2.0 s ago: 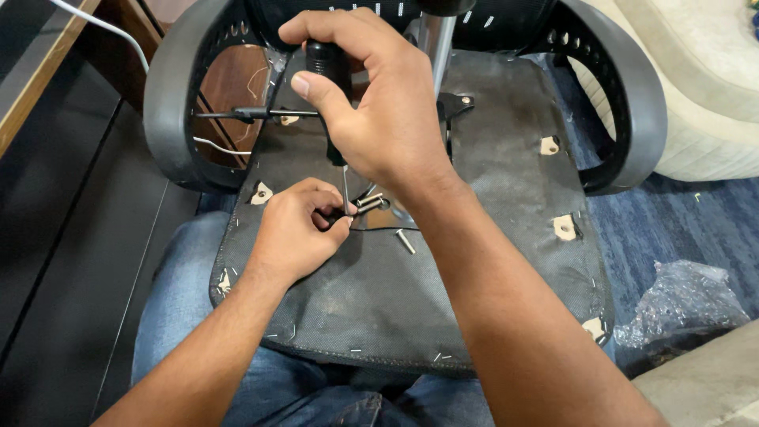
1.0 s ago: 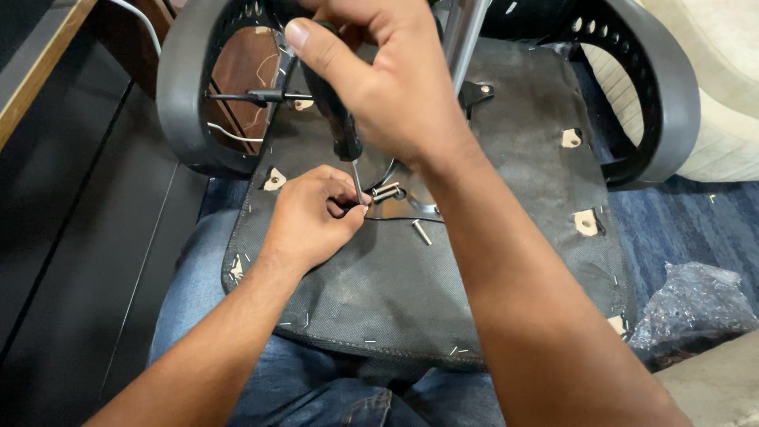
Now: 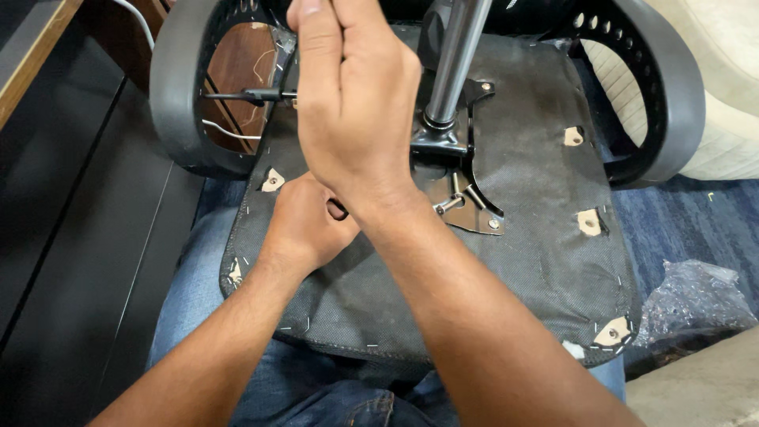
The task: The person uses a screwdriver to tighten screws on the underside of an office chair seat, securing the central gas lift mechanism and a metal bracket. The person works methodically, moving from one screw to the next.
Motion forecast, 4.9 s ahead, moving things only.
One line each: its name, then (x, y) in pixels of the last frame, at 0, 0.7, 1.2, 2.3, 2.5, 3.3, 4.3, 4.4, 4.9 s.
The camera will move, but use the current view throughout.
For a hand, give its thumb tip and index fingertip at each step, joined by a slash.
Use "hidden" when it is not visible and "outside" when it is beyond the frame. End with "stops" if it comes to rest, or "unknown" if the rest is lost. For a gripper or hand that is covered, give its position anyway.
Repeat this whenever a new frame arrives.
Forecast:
black-handled screwdriver: (337, 105) (332, 70) (323, 60) (358, 116) (379, 77) (357, 116) (368, 71) (352, 114) (389, 81)
left hand: (363, 207)/(347, 200) (365, 207)/(365, 198) (371, 206)/(360, 200) (382, 190)/(354, 157) (382, 194)/(357, 155) (394, 204)/(380, 165) (388, 205)/(371, 174) (389, 206)/(374, 170) (379, 199)/(369, 180)
right hand: outside/(299, 25) (290, 70)/(292, 33) (304, 73)/(288, 10) (343, 49)/(346, 20) (327, 53)/(345, 28) (351, 56)/(340, 19) (324, 49)/(331, 26) (335, 43)/(324, 18) (338, 48)/(356, 26)

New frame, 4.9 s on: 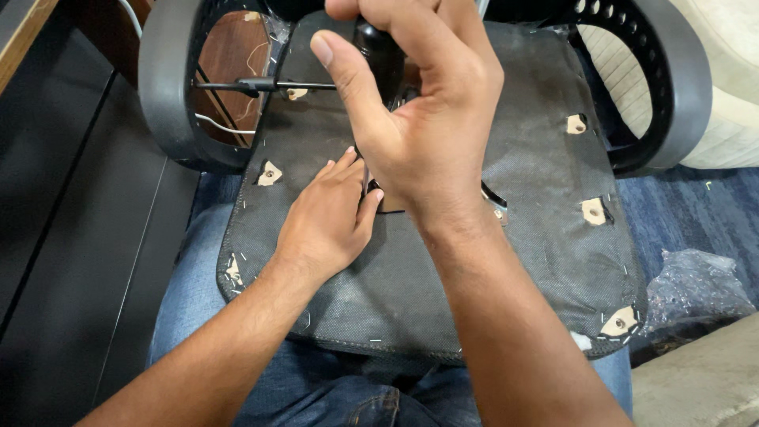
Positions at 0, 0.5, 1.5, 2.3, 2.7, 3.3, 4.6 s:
black-handled screwdriver: (384, 69) (370, 118) (367, 104) (383, 117) (375, 105) (369, 109) (353, 119)
left hand: (378, 193)/(366, 174) (387, 195)/(365, 157) (377, 191)/(368, 165) (379, 190)/(363, 156) stops
right hand: (329, 35)/(348, 10) (355, 33)/(365, 13) (372, 35)/(351, 16) (379, 36)/(384, 12) (379, 42)/outside (368, 52)/outside (323, 71)/(317, 6)

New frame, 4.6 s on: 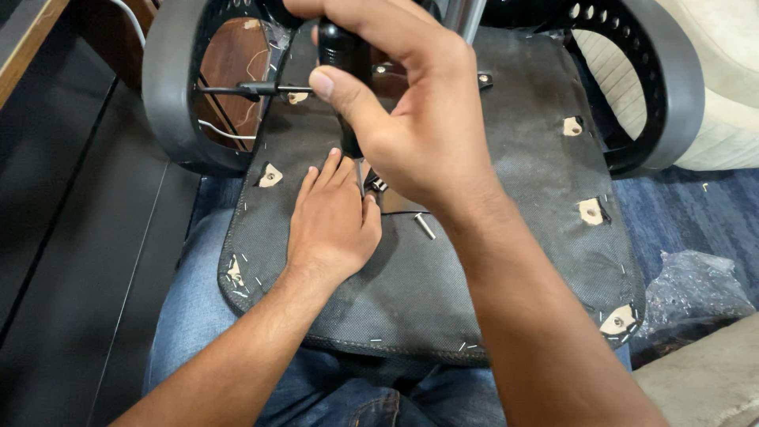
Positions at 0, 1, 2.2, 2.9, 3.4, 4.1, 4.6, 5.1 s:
black-handled screwdriver: (347, 123) (353, 118) (371, 78) (373, 114) (369, 112) (383, 72) (373, 110) (368, 102)
left hand: (368, 201)/(357, 165) (367, 203)/(356, 160) (372, 203)/(360, 161) (372, 200)/(364, 158) (373, 200)/(368, 155) stops
right hand: (318, 78)/(312, 16) (325, 48)/(327, 13) (316, 41)/(332, 6) (357, 52)/(366, 20) (335, 55)/(347, 10) (333, 44)/(352, 6) (346, 45)/(356, 1) (349, 40)/outside

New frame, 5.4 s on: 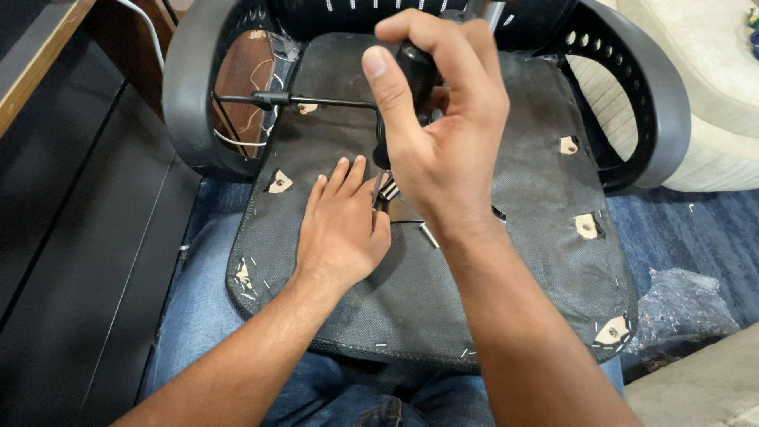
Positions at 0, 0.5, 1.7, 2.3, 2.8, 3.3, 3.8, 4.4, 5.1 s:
black-handled screwdriver: (385, 133) (389, 128) (395, 120) (395, 125) (396, 130) (389, 129) (387, 123) (386, 123) (412, 127)
right hand: (372, 63)/(386, 39) (364, 69)/(381, 40) (366, 83)/(386, 25) (368, 72)/(387, 19) (367, 99)/(393, 32) (359, 99)/(374, 26) (363, 85)/(373, 11) (365, 87)/(368, 14) (399, 67)/(422, 32)

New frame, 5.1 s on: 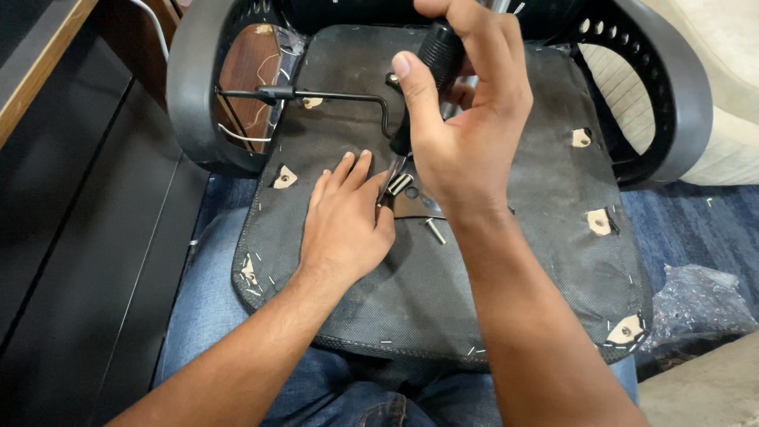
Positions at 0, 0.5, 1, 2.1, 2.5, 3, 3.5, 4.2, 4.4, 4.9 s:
black-handled screwdriver: (409, 116) (398, 112) (372, 112) (392, 112) (398, 120) (395, 114) (393, 105) (381, 113) (392, 116) (396, 110)
right hand: (394, 55)/(416, 16) (393, 48)/outside (352, 57)/outside (395, 49)/outside (375, 60)/(399, 33) (373, 71)/(384, 13) (387, 52)/outside (364, 71)/outside (358, 60)/(378, 8) (387, 46)/(387, 9)

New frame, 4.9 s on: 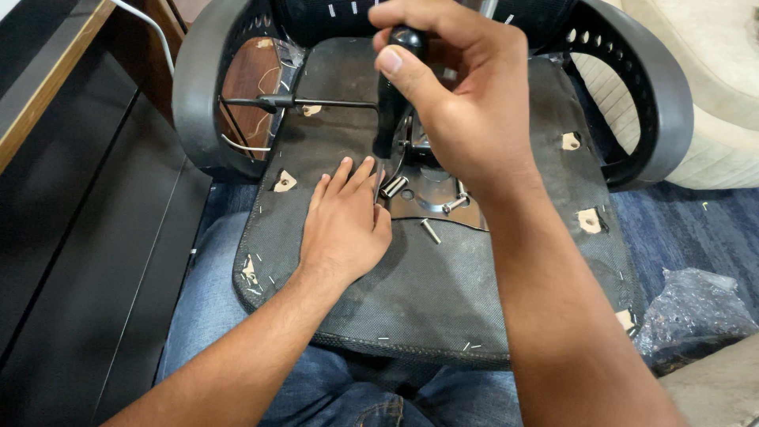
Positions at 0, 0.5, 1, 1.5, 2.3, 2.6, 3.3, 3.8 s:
right hand: (381, 56)/(382, 23) (388, 42)/(389, 5) (369, 40)/(431, 29) (368, 40)/(436, 42) (391, 17)/(363, 17) (370, 49)/(363, 14) (355, 76)/(360, 32) (375, 55)/(369, 10)

